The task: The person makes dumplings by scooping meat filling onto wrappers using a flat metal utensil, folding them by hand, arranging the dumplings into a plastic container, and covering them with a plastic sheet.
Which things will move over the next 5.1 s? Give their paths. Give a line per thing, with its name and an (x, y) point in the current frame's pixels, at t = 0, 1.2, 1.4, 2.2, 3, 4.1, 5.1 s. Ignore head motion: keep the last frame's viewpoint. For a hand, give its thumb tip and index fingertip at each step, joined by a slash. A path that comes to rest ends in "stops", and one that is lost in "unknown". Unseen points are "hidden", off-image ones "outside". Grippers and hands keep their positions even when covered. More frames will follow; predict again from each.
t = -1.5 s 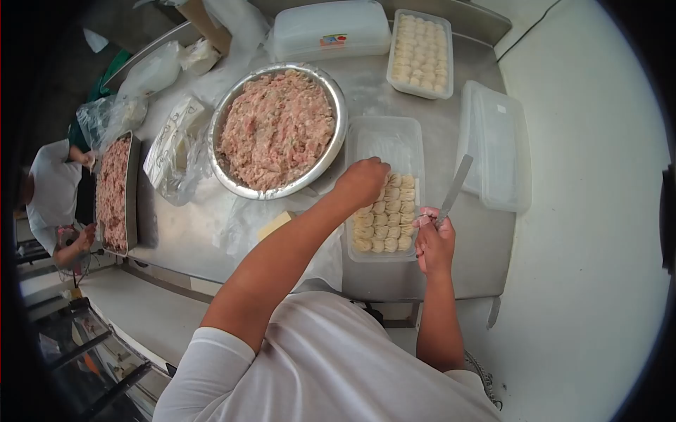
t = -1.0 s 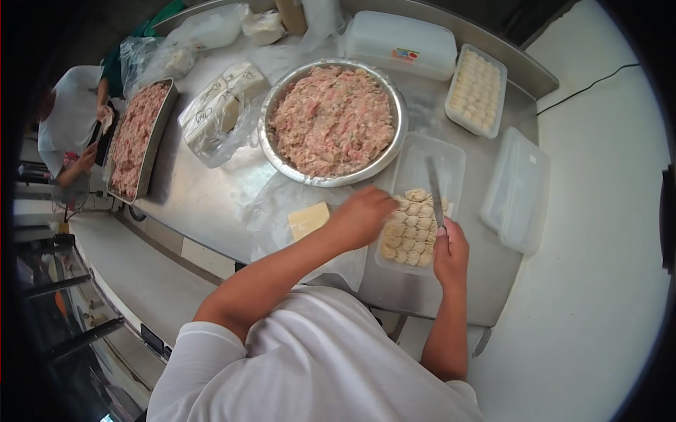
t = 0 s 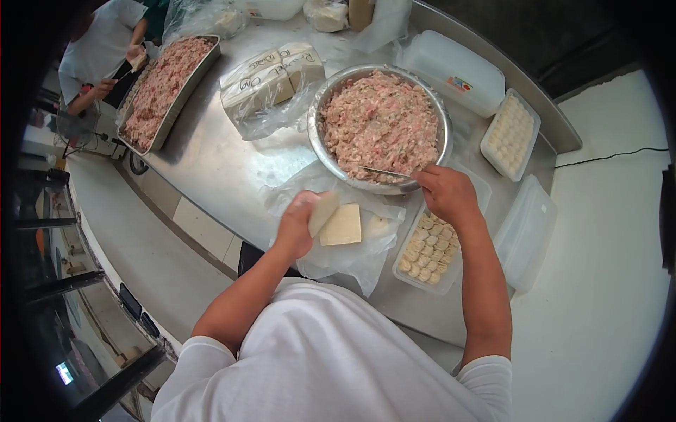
flat metal spatula: (389, 172) (373, 203) (368, 197) (399, 174) (373, 209) (470, 237) (471, 248)
square dumpling wrapper: (322, 213) (326, 190) (337, 191) (332, 183) (344, 187) (417, 258) (436, 221)
left hand: (321, 201)/(327, 197) (305, 168)/(331, 167) (313, 167)/(343, 166) (309, 160)/(336, 159) (363, 203)/(362, 174) (426, 259)/(441, 244) (427, 213)/(440, 214)
right hand: (427, 181)/(414, 174) (413, 231)/(403, 216) (409, 223)/(397, 210) (430, 195)/(425, 187) (419, 241)/(413, 224) (433, 254)/(428, 243) (464, 260)/(463, 258)

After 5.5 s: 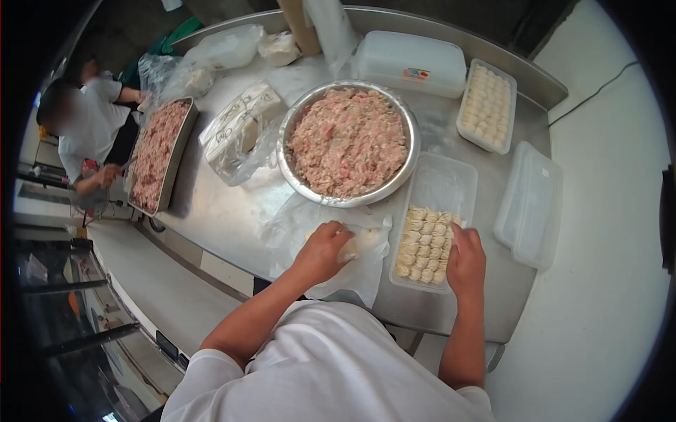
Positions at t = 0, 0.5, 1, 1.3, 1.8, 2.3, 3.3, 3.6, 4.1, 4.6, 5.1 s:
flat metal spatula: (456, 214) (377, 192) (374, 200) (383, 194) (323, 225) (326, 226) (322, 222) (323, 218) (360, 228) (444, 225) (491, 234)
square dumpling wrapper: (316, 237) (324, 240) (324, 238) (309, 235) (287, 221) (282, 216) (295, 212) (292, 198) (303, 216) (393, 247) (450, 210)
left hand: (352, 254)/(356, 233) (340, 259)/(339, 249) (336, 254)/(339, 249) (318, 233)/(321, 222) (267, 204)/(292, 193) (263, 199)/(288, 191) (270, 197)/(295, 188) (283, 198)/(295, 183) (320, 219)/(313, 203) (404, 239)/(412, 231) (451, 213)/(453, 206)
right hand: (456, 238)/(452, 223) (412, 198)/(400, 191) (390, 207)/(388, 196) (400, 206)/(396, 192) (363, 241)/(350, 230) (373, 245)/(358, 231) (370, 237)/(354, 226) (371, 239)/(358, 226) (397, 247)/(391, 234) (402, 250)/(399, 241) (459, 251)/(470, 244)

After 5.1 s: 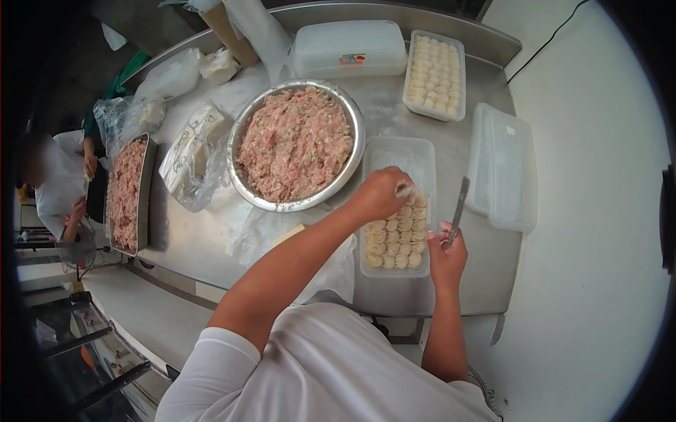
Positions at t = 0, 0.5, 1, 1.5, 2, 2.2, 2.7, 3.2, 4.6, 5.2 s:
flat metal spatula: (459, 207) (445, 210) (420, 199) (321, 180) (317, 194) (300, 196) (316, 176) (297, 223) (409, 210) (444, 208)
square dumpling wrapper: (289, 234) (289, 234) (289, 234) (289, 244) (252, 241) (269, 235) (259, 235) (269, 239) (362, 235) (411, 185)
left hand: (410, 193)/(411, 186) (414, 190)/(421, 177) (321, 254)/(320, 234) (307, 258)/(305, 250) (232, 231)/(243, 222) (244, 222)/(262, 213) (234, 225)/(252, 214) (246, 228)/(264, 219) (372, 226)/(381, 219) (408, 189)/(409, 179)
right hand: (428, 230)/(439, 221) (425, 230)/(429, 229) (425, 215)/(426, 198) (358, 179)/(346, 174) (348, 185)/(335, 181) (333, 196)/(318, 189) (355, 183)/(343, 176) (340, 216)/(325, 214) (369, 237)/(364, 232) (434, 227)/(438, 222)

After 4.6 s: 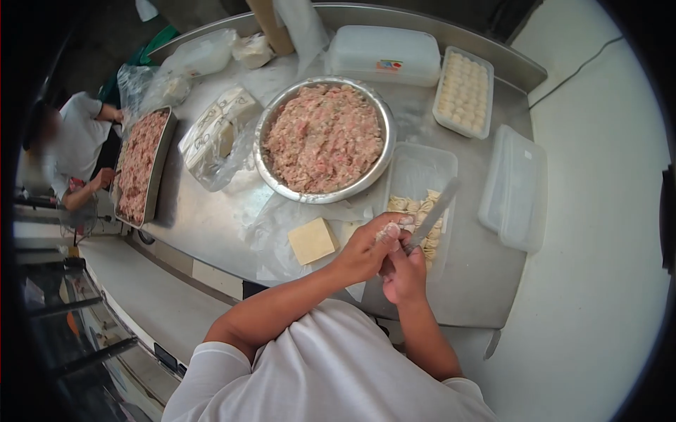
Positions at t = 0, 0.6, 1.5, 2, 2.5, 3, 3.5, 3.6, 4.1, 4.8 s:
flat metal spatula: (433, 215) (459, 219) (379, 189) (346, 183) (343, 185) (317, 214) (308, 201) (314, 195) (310, 191) (308, 202)
square dumpling wrapper: (389, 233) (434, 193) hidden hidden hidden hidden hidden hidden hidden hidden
square dumpling wrapper: (313, 241) (313, 241) (313, 241) (311, 238) (290, 227) (282, 208) (271, 209) (266, 207) (264, 208) (270, 208)
left hand: (399, 225)/(407, 221) (429, 197)/(431, 188) (323, 252)/(322, 235) (319, 243)/(318, 234) (275, 214)/(289, 208) (273, 198)/(285, 185) (261, 197)/(268, 187) (253, 197)/(262, 186) (249, 198)/(261, 187) (243, 195)/(264, 184)
right hand: (393, 236)/(388, 231) (448, 237)/(452, 233) (416, 206)/(404, 191) (375, 175)/(366, 172) (370, 178)/(361, 177) (360, 226)/(346, 215) (350, 217)/(336, 207) (353, 213)/(339, 203) (355, 209)/(341, 197) (350, 214)/(338, 206)

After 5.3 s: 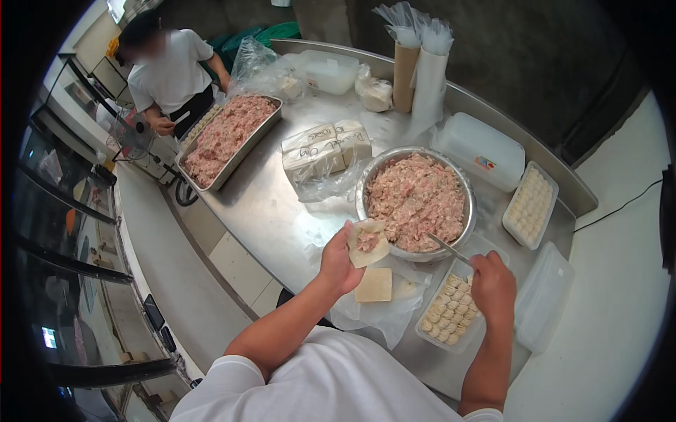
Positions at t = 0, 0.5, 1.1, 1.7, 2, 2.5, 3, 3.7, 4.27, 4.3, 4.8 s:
flat metal spatula: (451, 249) (400, 253) (402, 274) (457, 298) (482, 297) (496, 307) (493, 306) (490, 304) (475, 279) (474, 279) (458, 278)
square dumpling wrapper: (368, 243) (368, 239) (376, 258) (431, 287) (433, 308) (480, 278) (473, 279) hidden hidden hidden hidden
square dumpling wrapper: (374, 285) (374, 285) (374, 285) (374, 285) (374, 285) (374, 285) (374, 285) (374, 285) (381, 282) (380, 282) (361, 271)
left hand: (347, 218)/(369, 218) (336, 211)/(372, 208) (383, 260)/(380, 242) (440, 285)/(446, 276) (435, 310)/(453, 297) (477, 281)/(485, 274) (462, 277)/(477, 272) (426, 305)/(440, 295) (379, 295)/(382, 290) (379, 295)/(382, 289) (363, 266)/(368, 264)
right hand: (477, 270)/(472, 265) (429, 281)/(426, 268) (436, 291)/(431, 282) (435, 290)/(430, 288) (451, 299)/(448, 293) (480, 316)/(483, 316) (484, 315)/(479, 316) (481, 315)/(479, 316) (469, 294)/(477, 286) (466, 294)/(473, 286) (454, 302)/(460, 289)

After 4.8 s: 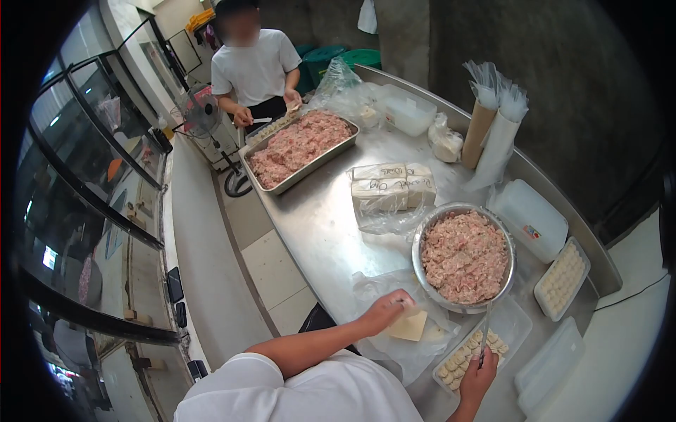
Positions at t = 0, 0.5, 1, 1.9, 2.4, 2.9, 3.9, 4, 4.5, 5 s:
flat metal spatula: (485, 333) (473, 292) (447, 285) (458, 299) (433, 315) (457, 303) (386, 310) (386, 307) (408, 311) (477, 299)
square dumpling wrapper: (402, 308) (385, 293) (399, 307) (408, 303) (413, 302) (414, 301) (366, 292) (360, 289) (381, 295) (424, 284)
left hand: (406, 304)/(410, 303) (378, 274)/(385, 271) (396, 292)/(405, 290) (404, 283)/(414, 285) (407, 283)/(420, 285) (406, 281)/(419, 285) (351, 277)/(367, 277) (339, 276)/(356, 273) (365, 275)/(384, 275) (414, 261)/(432, 267)
right hand: (476, 354)/(484, 344) (492, 321)/(491, 311) (471, 302)/(463, 292) (468, 311)/(463, 301) (454, 337)/(448, 326) (484, 315)/(476, 307) (413, 329)/(407, 319) (412, 329)/(406, 319) (431, 331)/(428, 322) (492, 318)/(492, 313)

